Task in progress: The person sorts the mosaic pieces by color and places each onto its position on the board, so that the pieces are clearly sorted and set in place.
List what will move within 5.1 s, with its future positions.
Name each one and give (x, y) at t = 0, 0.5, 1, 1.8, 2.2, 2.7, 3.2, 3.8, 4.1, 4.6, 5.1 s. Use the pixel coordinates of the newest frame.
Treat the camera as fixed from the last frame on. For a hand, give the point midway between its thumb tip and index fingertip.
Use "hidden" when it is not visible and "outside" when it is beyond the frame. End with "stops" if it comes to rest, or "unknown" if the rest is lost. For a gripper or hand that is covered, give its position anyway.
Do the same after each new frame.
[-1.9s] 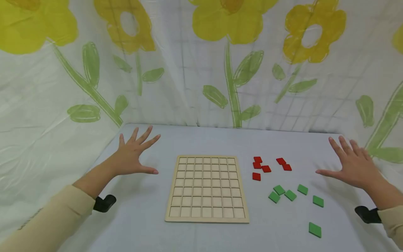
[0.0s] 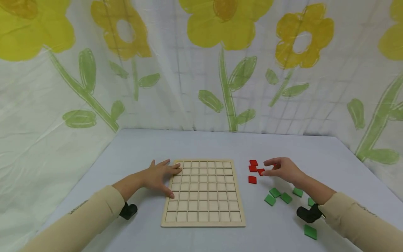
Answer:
red square tile: (253, 180) (253, 180) (252, 180) (250, 175) (231, 171) (209, 173) (192, 173) (183, 176) stops
right hand: (260, 170) (251, 180) (250, 181) (247, 177) (230, 174) (206, 175) (189, 176) (180, 177) stops

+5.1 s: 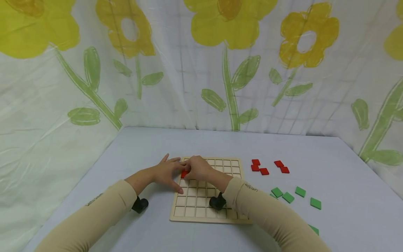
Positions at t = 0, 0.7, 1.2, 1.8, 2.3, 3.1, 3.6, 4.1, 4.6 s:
right hand: (182, 177) (183, 178) (186, 171) (219, 165) (245, 161) (276, 160) (282, 166) (282, 170) (283, 171)

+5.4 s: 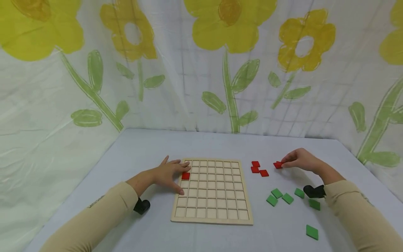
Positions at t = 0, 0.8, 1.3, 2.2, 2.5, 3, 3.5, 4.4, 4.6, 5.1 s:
red square tile: (279, 165) (256, 160) (247, 161) (229, 162) (223, 162) (211, 166) (201, 167) (195, 169) (194, 170) (193, 174)
right hand: (278, 165) (256, 161) (247, 162) (228, 164) (221, 164) (209, 167) (199, 169) (193, 170) (192, 172) (191, 175)

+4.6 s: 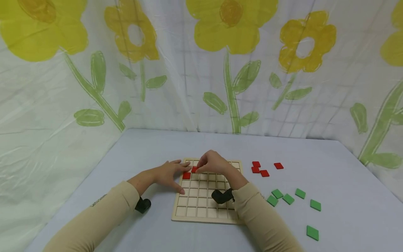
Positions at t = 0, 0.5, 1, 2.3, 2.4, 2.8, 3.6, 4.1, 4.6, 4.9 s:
right hand: (193, 171) (192, 175) (193, 176) (192, 177) (193, 177) (201, 169) (242, 156) (265, 155) (276, 162) (277, 164)

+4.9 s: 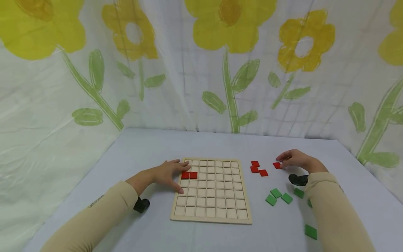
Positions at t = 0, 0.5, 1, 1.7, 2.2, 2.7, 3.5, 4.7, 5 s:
red square tile: (277, 165) (277, 165) (276, 165) (280, 165) (278, 164) (268, 161) (248, 161) (220, 163) (213, 165)
right hand: (276, 163) (277, 166) (276, 167) (279, 167) (278, 166) (268, 162) (248, 163) (218, 165) (211, 166)

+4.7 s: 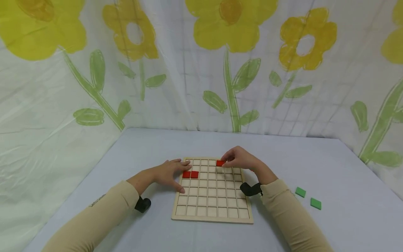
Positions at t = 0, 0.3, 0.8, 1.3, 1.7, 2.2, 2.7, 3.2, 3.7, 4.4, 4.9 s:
red square tile: (220, 163) (214, 165) (206, 169) (204, 173) stops
right hand: (219, 165) (212, 166) (205, 170) (203, 174) (203, 176) (203, 175) (215, 166) (227, 158) (248, 161) (259, 168) (263, 170)

